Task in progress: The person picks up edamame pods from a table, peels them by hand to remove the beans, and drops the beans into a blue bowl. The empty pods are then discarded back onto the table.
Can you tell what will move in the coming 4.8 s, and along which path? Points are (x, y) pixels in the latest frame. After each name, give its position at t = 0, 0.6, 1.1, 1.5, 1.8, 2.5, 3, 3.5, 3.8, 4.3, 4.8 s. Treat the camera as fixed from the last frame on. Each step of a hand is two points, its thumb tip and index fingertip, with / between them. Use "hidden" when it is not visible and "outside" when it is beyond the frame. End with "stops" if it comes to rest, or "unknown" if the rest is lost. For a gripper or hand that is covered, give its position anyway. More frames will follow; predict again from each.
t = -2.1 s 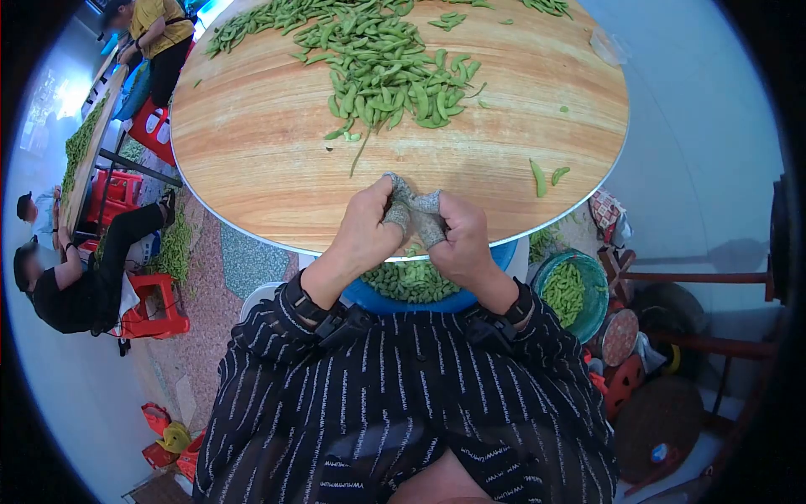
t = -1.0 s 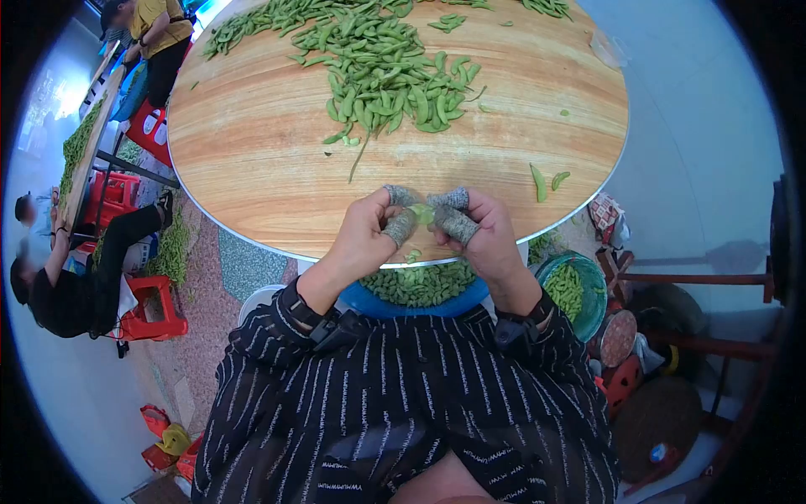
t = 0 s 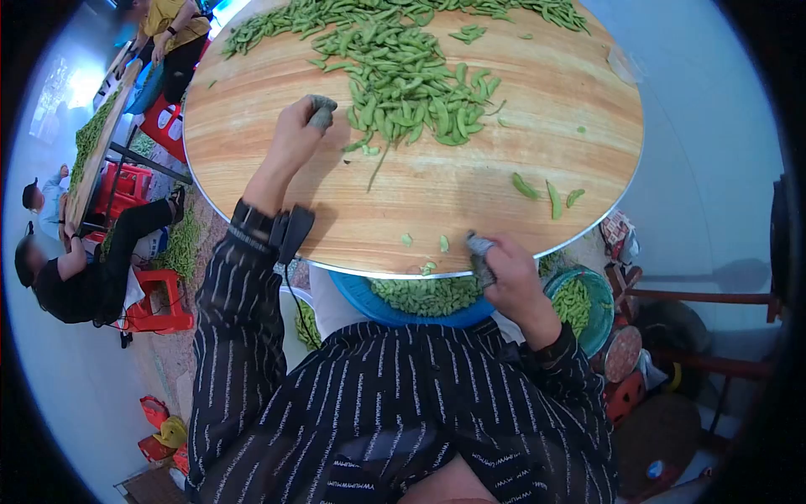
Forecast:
green edamame pod: hidden (349, 128) (431, 216) (444, 212) (440, 217) (442, 232) (427, 234) (519, 194) (558, 206) (507, 207) (520, 209)
left hand: (329, 114)/(333, 108) (345, 131)/(347, 129) (419, 205)/(421, 199) (430, 227)/(424, 207) (421, 240)/(425, 208) (427, 234)/(426, 226) (414, 227)/(420, 222) (427, 257)/(436, 242) (366, 120)/(366, 110) (363, 129)/(352, 122) (357, 127)/(351, 116)
right hand: (486, 260)/(476, 243) (470, 219)/(462, 200) (442, 229)/(436, 226) (443, 224)/(437, 212) (443, 232)/(434, 218) (444, 243)/(439, 238) (436, 248)/(434, 238) (530, 204)/(528, 184) (565, 214)/(568, 193) (516, 214)/(514, 192) (555, 209)/(556, 184)

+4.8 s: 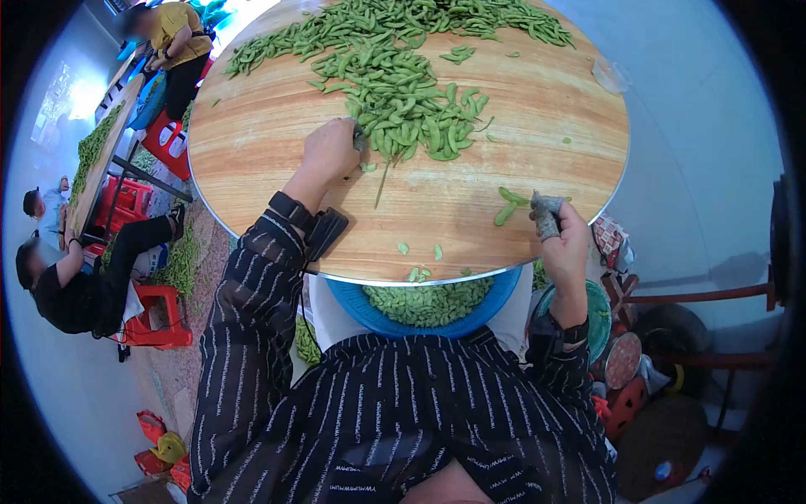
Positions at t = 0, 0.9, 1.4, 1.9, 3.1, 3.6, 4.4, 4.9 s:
green edamame pod: hidden (429, 207) (432, 214) (430, 217) (425, 213) (429, 210) (515, 169) (515, 169)
left hand: (355, 145)/(349, 135) (411, 224)/(409, 215) (412, 231)/(412, 219) (426, 256)/(418, 235) (420, 220)/(420, 220) (427, 226)/(427, 213) (341, 146)/(339, 138) (350, 151)/(350, 146)
right hand: (541, 215)/(541, 191) (446, 233)/(429, 220) (443, 238)/(431, 222) (444, 243)/(430, 229) (437, 235)/(433, 231) (446, 230)/(440, 223) (499, 229)/(493, 215) (468, 223)/(463, 206)

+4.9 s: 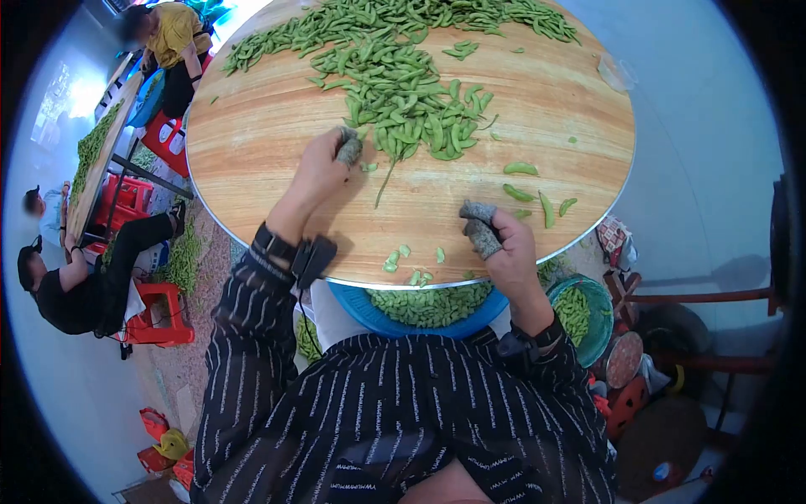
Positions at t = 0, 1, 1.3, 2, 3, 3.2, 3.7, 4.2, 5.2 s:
green edamame pod: (360, 136) (437, 216) (433, 223) (432, 213) (422, 229) (440, 230) (520, 206) stops
left hand: (350, 150)/(350, 145) (421, 255)/(416, 236) (432, 254)/(421, 233) (436, 232)/(427, 228) (412, 248)/(412, 231) (413, 259)/(421, 234) (367, 154)/(362, 149) (355, 142)/(353, 140) (423, 203)/(423, 199)
right hand: (472, 227)/(467, 209) (445, 240)/(438, 229) (435, 245)/(432, 236) (432, 245)/(429, 237) (433, 246)/(428, 235) (462, 230)/(458, 217) (552, 217)/(551, 202) (510, 209)/(510, 190) (435, 230)/(426, 224)

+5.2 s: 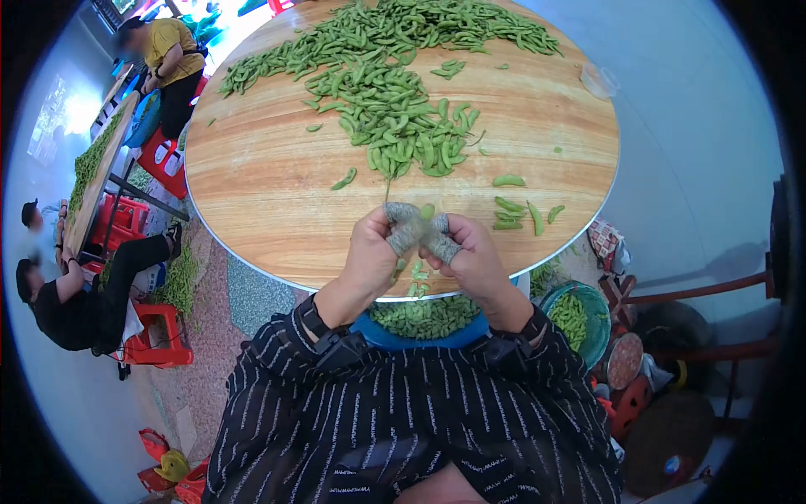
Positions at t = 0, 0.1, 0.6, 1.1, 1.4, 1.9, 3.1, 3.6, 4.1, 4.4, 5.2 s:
green edamame pod: (426, 213) (426, 231) (426, 236) (438, 241) (441, 244) (433, 253) (431, 250) (425, 255) (501, 192) hidden hidden
left hand: (417, 217)/(417, 213) (420, 231)/(417, 217) (422, 264)/(410, 244) (416, 267)/(422, 246) (421, 269)/(424, 249) (421, 275)/(420, 257) (418, 263)/(419, 253) (423, 258)/(428, 250) (405, 248)/(410, 235) (386, 197)/(390, 185) (398, 214)/(388, 202)
right hand: (429, 241)/(421, 236) (441, 250)/(436, 250) (462, 249)/(450, 238) (450, 256)/(443, 254) (446, 260)/(439, 253) (440, 267)/(433, 263) (436, 266)/(434, 261) (441, 269)/(441, 258) (520, 213)/(519, 197) (496, 215)/(495, 203) (445, 238)/(434, 228)

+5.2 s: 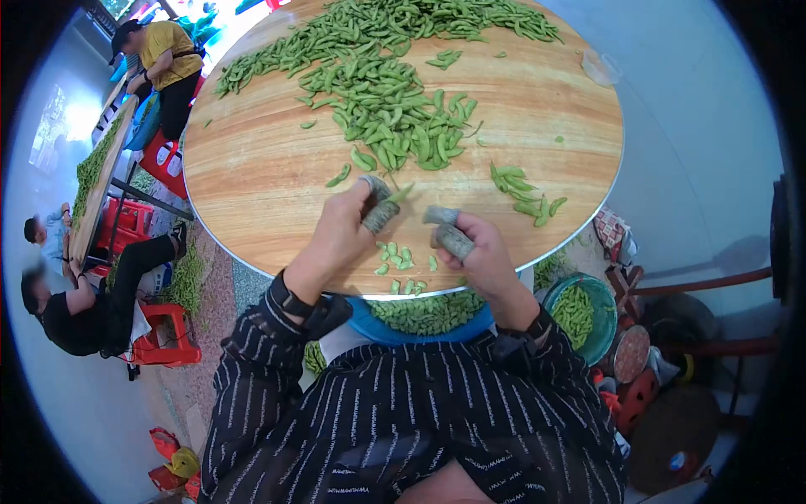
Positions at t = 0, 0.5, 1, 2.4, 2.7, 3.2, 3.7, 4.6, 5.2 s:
green edamame pod: (397, 195) (417, 232) (421, 235) (413, 239) (407, 239) (404, 227) (520, 195) hidden hidden
green edamame pod: (360, 161) (360, 161) (360, 161) (360, 161) (360, 161) (360, 161) (360, 161) (416, 225) (415, 233)
left hand: (391, 211)/(380, 199) (409, 252)/(410, 231) (413, 262)/(397, 251) (404, 237)/(404, 232) (402, 234)/(410, 234) (406, 244)/(411, 223) (368, 201)/(370, 186) (390, 233)/(395, 222) (401, 272)/(395, 244)
right hand: (440, 235)/(429, 224) (433, 251)/(424, 237) (433, 250)/(423, 242) (428, 245)/(425, 235) (422, 246)/(419, 244) (424, 247)/(419, 233) (539, 215)/(535, 192) (425, 236)/(412, 223) (431, 251)/(418, 244)

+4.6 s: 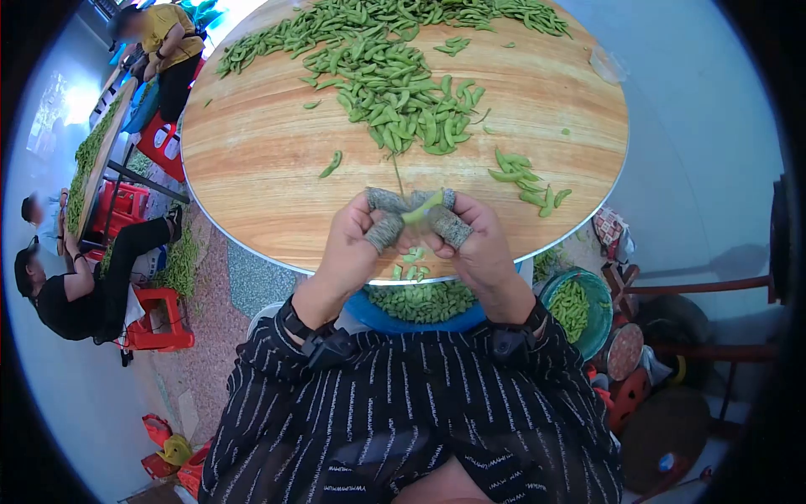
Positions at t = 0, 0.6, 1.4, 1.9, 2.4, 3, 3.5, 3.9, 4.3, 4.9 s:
green edamame pod: (423, 208) (421, 217) (430, 215) (433, 216) (425, 221) (425, 217) (411, 209) (409, 227) (412, 230) hidden
left hand: (397, 215)/(401, 204) (405, 257)/(401, 227) (427, 249)/(420, 231) (415, 221)/(422, 237) (418, 229)/(417, 224) (416, 219)/(412, 217) (407, 214)/(407, 210) (401, 241)/(401, 223) (399, 245)/(419, 215) (378, 226)/(375, 199)
right hand: (433, 220)/(420, 205) (438, 236)/(425, 227) (438, 236)/(428, 224) (440, 231)/(430, 216) (428, 239)/(420, 231) (429, 242)/(422, 234) (428, 242)/(425, 226) (431, 244)/(425, 228) (427, 235)/(421, 224) (532, 171)/(533, 156)

